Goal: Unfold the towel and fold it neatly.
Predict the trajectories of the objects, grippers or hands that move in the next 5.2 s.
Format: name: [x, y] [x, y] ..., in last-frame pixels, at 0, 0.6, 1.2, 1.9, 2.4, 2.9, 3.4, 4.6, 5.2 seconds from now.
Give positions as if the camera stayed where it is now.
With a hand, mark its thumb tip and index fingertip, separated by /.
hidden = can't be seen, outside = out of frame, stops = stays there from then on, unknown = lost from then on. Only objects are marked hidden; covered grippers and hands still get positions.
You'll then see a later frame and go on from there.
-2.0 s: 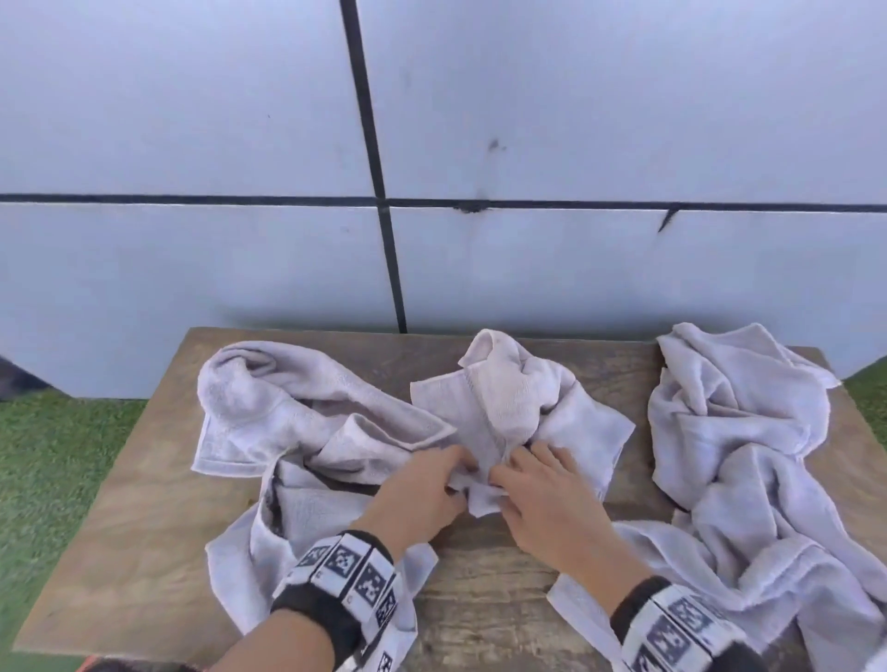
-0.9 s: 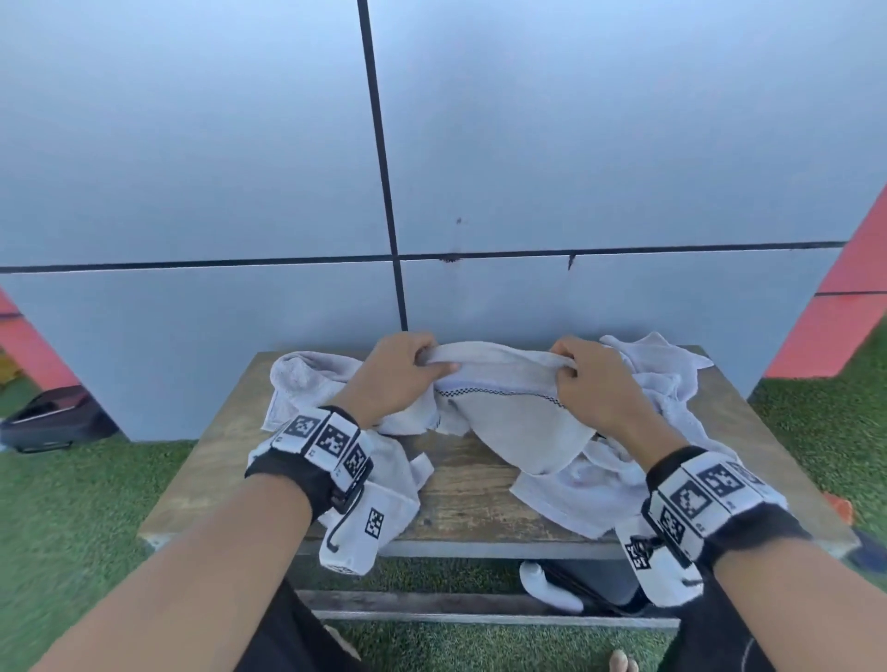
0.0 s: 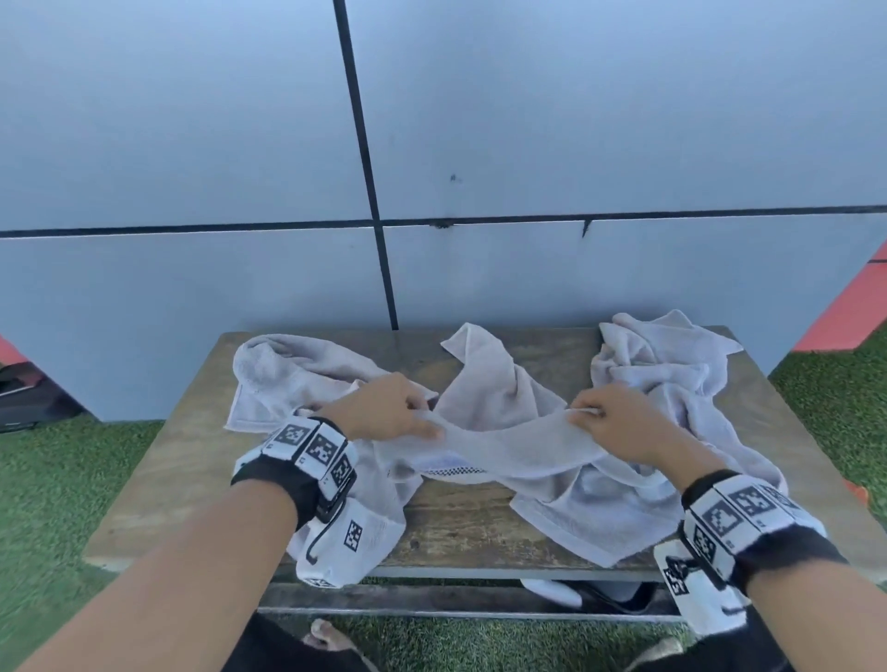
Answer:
light gray towel with checkered stripe: [495, 423] [496, 391] [473, 267] [469, 274] [491, 282] [506, 347] [512, 452] [495, 419] [494, 417]
left hand: [439, 429]/[403, 420] [469, 379]/[458, 376] [412, 223]/[385, 225] [400, 236]/[387, 239] [395, 251]/[382, 256] [392, 325]/[365, 342] [383, 444]/[396, 458] [414, 328]/[404, 333] [435, 342]/[418, 345]
right hand: [573, 412]/[575, 426] [517, 363]/[531, 373] [561, 204]/[556, 207] [575, 220]/[570, 224] [606, 229]/[598, 232] [651, 346]/[641, 349] [693, 469]/[694, 487] [565, 327]/[567, 333] [562, 333]/[559, 336]

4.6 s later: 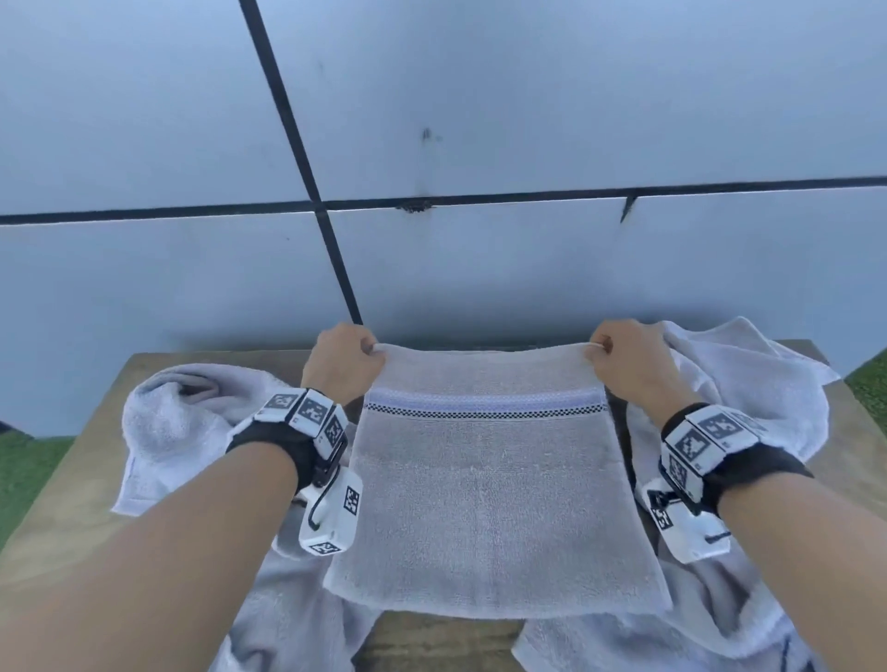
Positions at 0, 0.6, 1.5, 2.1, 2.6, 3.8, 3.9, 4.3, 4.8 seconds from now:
light gray towel with checkered stripe: [493, 485] [491, 483] [507, 594] [510, 620] [507, 611] [517, 610] [508, 588] [519, 426] [509, 451]
left hand: [380, 355]/[366, 366] [410, 376]/[386, 381] [344, 526]/[309, 529] [355, 671]/outside [361, 651]/[326, 668] [351, 591]/[345, 598] [340, 536]/[336, 539] [266, 231]/[251, 227] [298, 425]/[292, 437]
right hand: [593, 353]/[595, 363] [588, 363]/[585, 368] [743, 480]/[748, 503] [688, 579]/[688, 601] [676, 568]/[680, 586] [697, 539]/[711, 552] [720, 495]/[727, 498] [833, 218]/[826, 221] [755, 405]/[769, 423]

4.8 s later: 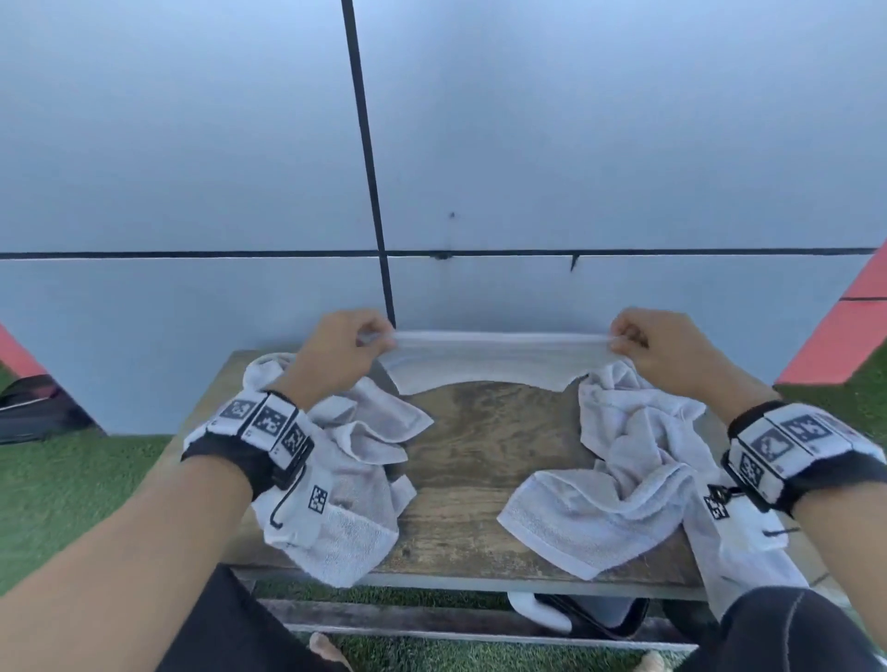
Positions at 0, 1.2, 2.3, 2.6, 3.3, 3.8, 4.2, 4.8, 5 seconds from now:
light gray towel with checkered stripe: [493, 359] [491, 444] [484, 439] stops
left hand: [392, 340]/[390, 345] [413, 404]/[409, 410] [394, 459]/[386, 453] [391, 461]/[380, 474] [396, 446]/[391, 441] [475, 431]/[473, 403] [471, 434]/[460, 402] [440, 428]/[429, 400] [431, 421]/[423, 392]
right hand: [615, 343]/[618, 347] [566, 406]/[565, 412] [585, 464]/[589, 468] [582, 462]/[595, 481] [571, 453]/[581, 439] [485, 433]/[488, 404] [493, 434]/[503, 403] [522, 434]/[533, 410] [532, 435]/[540, 449]

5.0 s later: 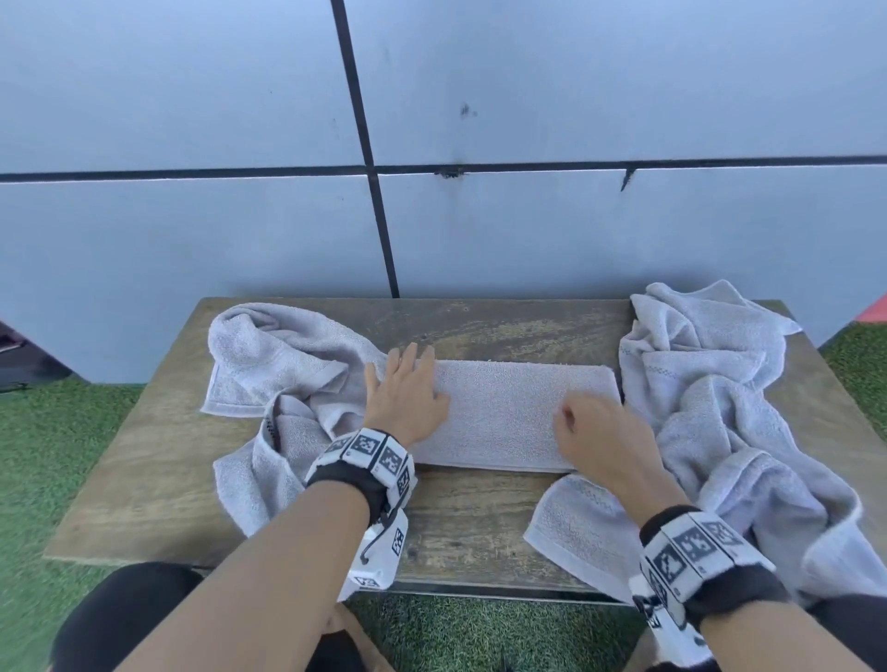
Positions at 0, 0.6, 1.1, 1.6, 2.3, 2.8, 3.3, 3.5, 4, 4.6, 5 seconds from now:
light gray towel with checkered stripe: [502, 414] [490, 390] [513, 408] [515, 402] [495, 442] [483, 472] [493, 451] [493, 450] [500, 446] [518, 430] [515, 430]
left hand: [440, 390]/[429, 353] [419, 386]/[410, 366] [431, 419]/[433, 405] [407, 465]/[456, 434] [453, 433]/[446, 457] [443, 426]/[432, 452] [447, 406]/[437, 422] [447, 405]/[436, 420] [452, 426]/[433, 393] [506, 416]/[505, 382] [504, 421]/[494, 377]
right hand: [565, 410]/[575, 427] [522, 409]/[517, 393] [537, 458]/[518, 438] [510, 499]/[498, 461] [537, 496]/[533, 484] [528, 453]/[550, 473] [532, 426]/[549, 447] [529, 423]/[549, 436] [521, 426]/[546, 407] [524, 419]/[525, 384] [524, 423]/[527, 381]

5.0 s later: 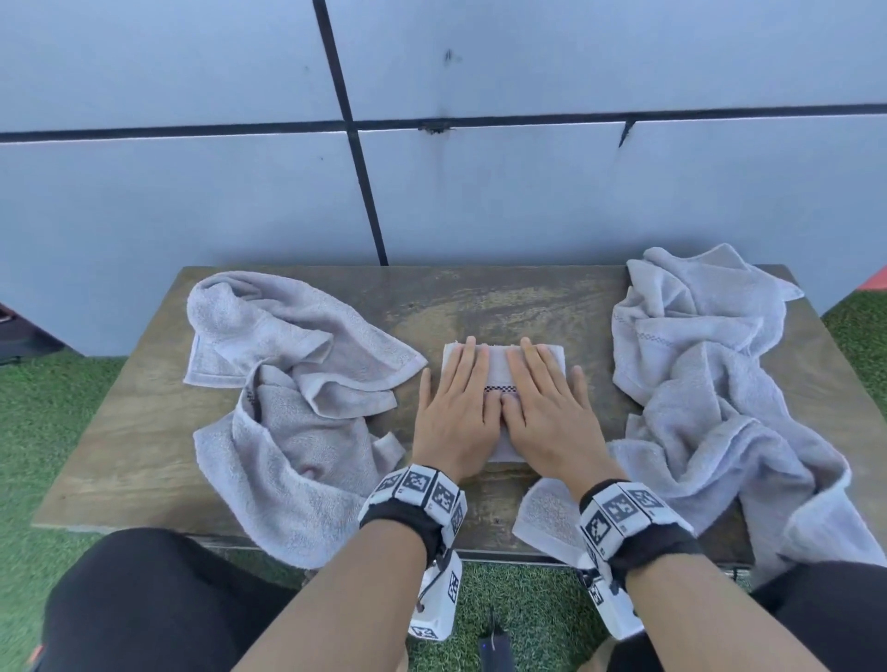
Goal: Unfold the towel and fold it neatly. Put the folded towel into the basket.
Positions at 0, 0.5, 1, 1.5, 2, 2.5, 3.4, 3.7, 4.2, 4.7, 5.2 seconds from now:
light gray towel with checkered stripe: [502, 399] [500, 403] [500, 403] [506, 400] [462, 391] outside outside outside outside outside hidden
left hand: [490, 390]/[481, 346] [478, 390]/[468, 347] [470, 390]/[461, 347] [480, 403]/[459, 391] [436, 375]/[412, 352] outside outside outside outside outside [14, 457]/[37, 464]
right hand: [510, 392]/[514, 350] [518, 389]/[537, 347] [528, 389]/[547, 351] [523, 390]/[561, 375] [500, 377]/[521, 348] outside outside outside outside outside [83, 423]/[111, 436]

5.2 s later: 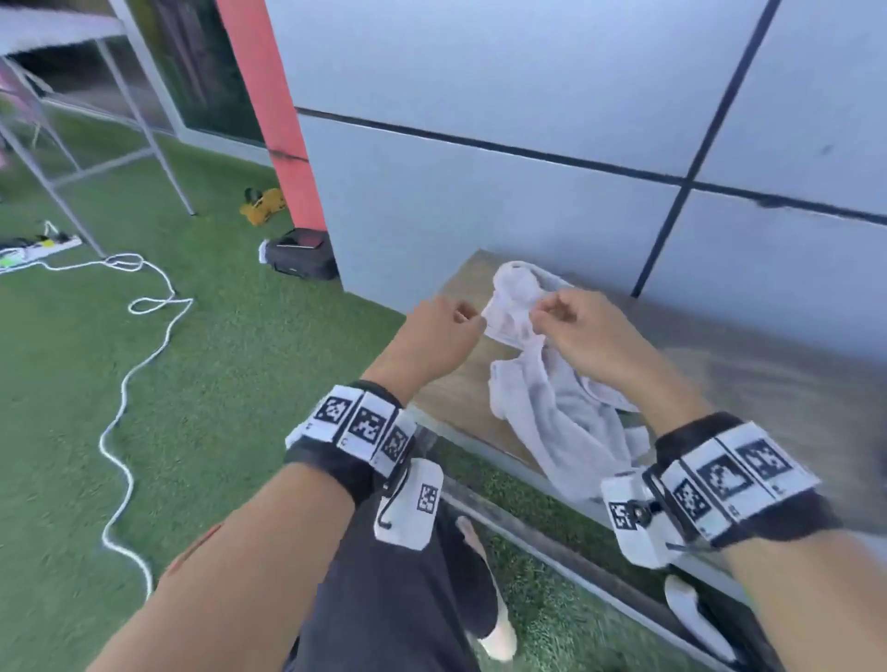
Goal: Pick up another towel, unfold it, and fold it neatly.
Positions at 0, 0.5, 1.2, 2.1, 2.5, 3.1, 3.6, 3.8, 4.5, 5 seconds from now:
light gray towel with checkered stripe: [565, 420] [574, 429] [818, 373] [810, 409] [880, 428] [819, 395] [761, 482] [759, 493] [823, 273] [837, 262]
left hand: [484, 317]/[481, 327] [560, 420]/[555, 403] [753, 342]/[688, 335] [855, 287]/[855, 249] outside [741, 252]/[728, 288] [744, 409]/[704, 415] [749, 456]/[730, 457] [760, 213]/[735, 230] [782, 180]/[770, 199]
right hand: [534, 312]/[534, 328] [623, 454]/[628, 454] outside [871, 393]/outside outside outside outside [825, 480]/[825, 500] outside outside

